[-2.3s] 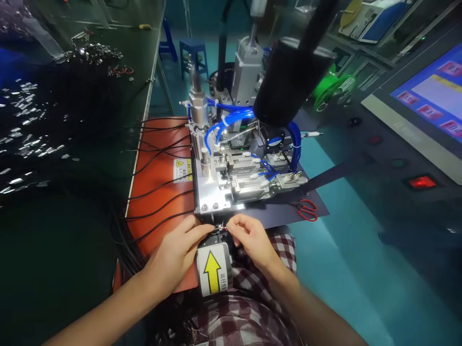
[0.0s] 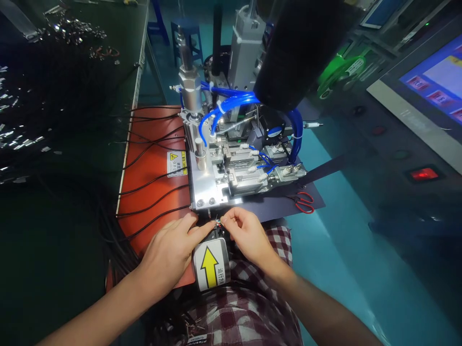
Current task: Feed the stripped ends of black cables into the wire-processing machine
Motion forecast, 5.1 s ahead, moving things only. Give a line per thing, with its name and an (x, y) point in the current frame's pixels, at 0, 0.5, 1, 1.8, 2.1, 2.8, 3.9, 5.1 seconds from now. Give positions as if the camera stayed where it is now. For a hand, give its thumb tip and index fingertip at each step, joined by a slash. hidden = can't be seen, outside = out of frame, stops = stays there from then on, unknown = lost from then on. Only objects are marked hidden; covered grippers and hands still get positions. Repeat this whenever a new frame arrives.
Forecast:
left hand: (194, 233)/(213, 223) (196, 233)/(212, 224) (197, 233)/(210, 225) (195, 232)/(210, 226) (194, 232)/(211, 225) (193, 232)/(211, 224) (196, 231)/(210, 226) (205, 236)/(215, 225)
right hand: (223, 217)/(226, 228) (225, 216)/(229, 226) (220, 227)/(224, 233) (219, 218)/(218, 221) (223, 217)/(224, 226) (219, 216)/(223, 225) (220, 220)/(223, 229) (221, 216)/(224, 225)

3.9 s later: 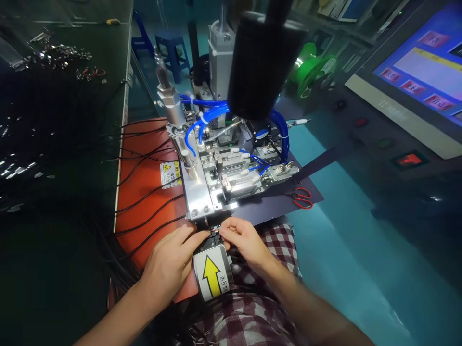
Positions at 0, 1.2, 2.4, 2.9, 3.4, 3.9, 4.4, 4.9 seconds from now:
black cable with stripped end: (213, 231) (219, 231) (198, 242) (154, 227) stops
black cable with stripped end: hidden hidden hidden hidden (152, 312) (133, 313) (200, 273) (217, 257)
left hand: (194, 241)/(209, 234) (204, 245)/(214, 233) (170, 277)/(182, 246) (168, 278)/(175, 246) (150, 295)/(170, 294) (106, 331)/(148, 304) (178, 302)/(191, 275) (217, 264)/(222, 263)
right hand: (218, 227)/(222, 235) (219, 223)/(223, 231) (217, 223)/(221, 231) (239, 222)/(238, 232) (252, 229)/(254, 242) (241, 247)/(247, 259) (220, 263)/(222, 269) (237, 250)/(234, 256)

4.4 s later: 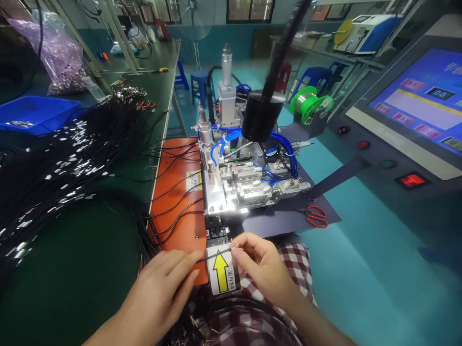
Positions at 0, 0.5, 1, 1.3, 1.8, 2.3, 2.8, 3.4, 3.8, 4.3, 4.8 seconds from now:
black cable with stripped end: (214, 255) (228, 243) (227, 243) (228, 243) (227, 243) (228, 241) (227, 243) (227, 257) (228, 256) (225, 241) (224, 243)
left hand: (195, 274)/(207, 256) (228, 247)/(232, 249) (228, 246)/(231, 252) (228, 245)/(231, 254) (226, 248)/(231, 253) (229, 242)/(234, 241) (227, 238)/(226, 246) (231, 258)/(225, 265) (229, 257)/(226, 264) (224, 243)/(229, 245) (226, 241)/(227, 246)
right hand: (230, 249)/(231, 255) (244, 238)/(242, 246) (234, 241)/(234, 248) (239, 240)/(234, 247) (233, 244)/(235, 245) (231, 246)/(235, 253) (223, 247)/(229, 255) (225, 249)/(225, 255) (230, 237)/(230, 248) (230, 241)/(234, 248) (221, 246)/(228, 254)

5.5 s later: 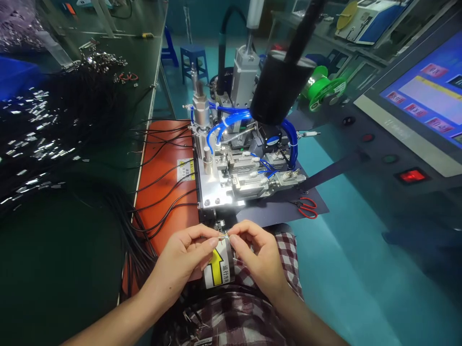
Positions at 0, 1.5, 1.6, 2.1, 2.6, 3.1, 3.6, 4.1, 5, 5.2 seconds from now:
black cable with stripped end: (220, 237) (224, 244) (224, 244) (225, 251) (227, 253) (223, 246) (220, 240) (221, 238) (223, 244) (224, 244)
left hand: (220, 235)/(222, 243) (226, 244)/(223, 249) (225, 244)/(224, 249) (228, 250)/(226, 255) (229, 251)/(228, 256) (225, 244)/(221, 252) (221, 239)/(219, 245) (222, 239)/(220, 244) (225, 245)/(222, 248) (225, 245)/(222, 247)
right hand: (231, 238)/(230, 242) (231, 242)/(231, 245) (232, 242)/(232, 247) (231, 244)/(234, 255) (230, 242)/(233, 249) (229, 238)/(230, 246) (227, 243)/(227, 251) (226, 243)/(229, 250) (228, 239)/(233, 246) (228, 241)/(233, 247)

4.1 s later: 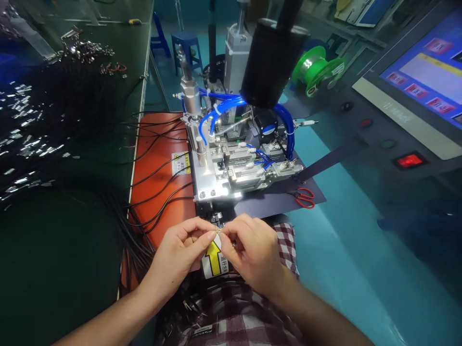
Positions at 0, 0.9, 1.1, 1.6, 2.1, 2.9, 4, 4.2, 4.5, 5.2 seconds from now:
right hand: (222, 235)/(225, 242) (224, 231)/(229, 237) (223, 233)/(229, 239) (223, 231)/(229, 237) (225, 234)/(229, 240) (222, 239)/(223, 237) (225, 230)/(227, 236) (226, 231)/(227, 236) (224, 233)/(226, 239) (233, 228)/(232, 235)

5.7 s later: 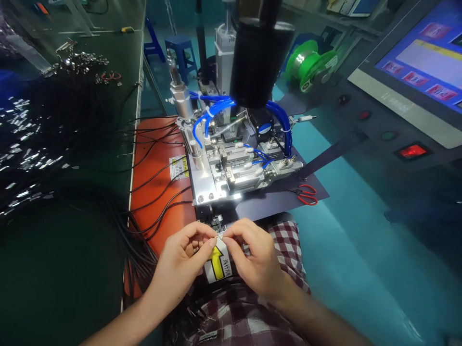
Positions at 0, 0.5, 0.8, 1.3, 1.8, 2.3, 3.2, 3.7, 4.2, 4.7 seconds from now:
right hand: (228, 238)/(225, 244) (231, 239)/(228, 245) (225, 245)/(224, 251) (227, 236)/(225, 245) (224, 238)/(222, 245) (221, 238)/(224, 245) (227, 240)/(226, 246) (225, 244)/(225, 253) stops

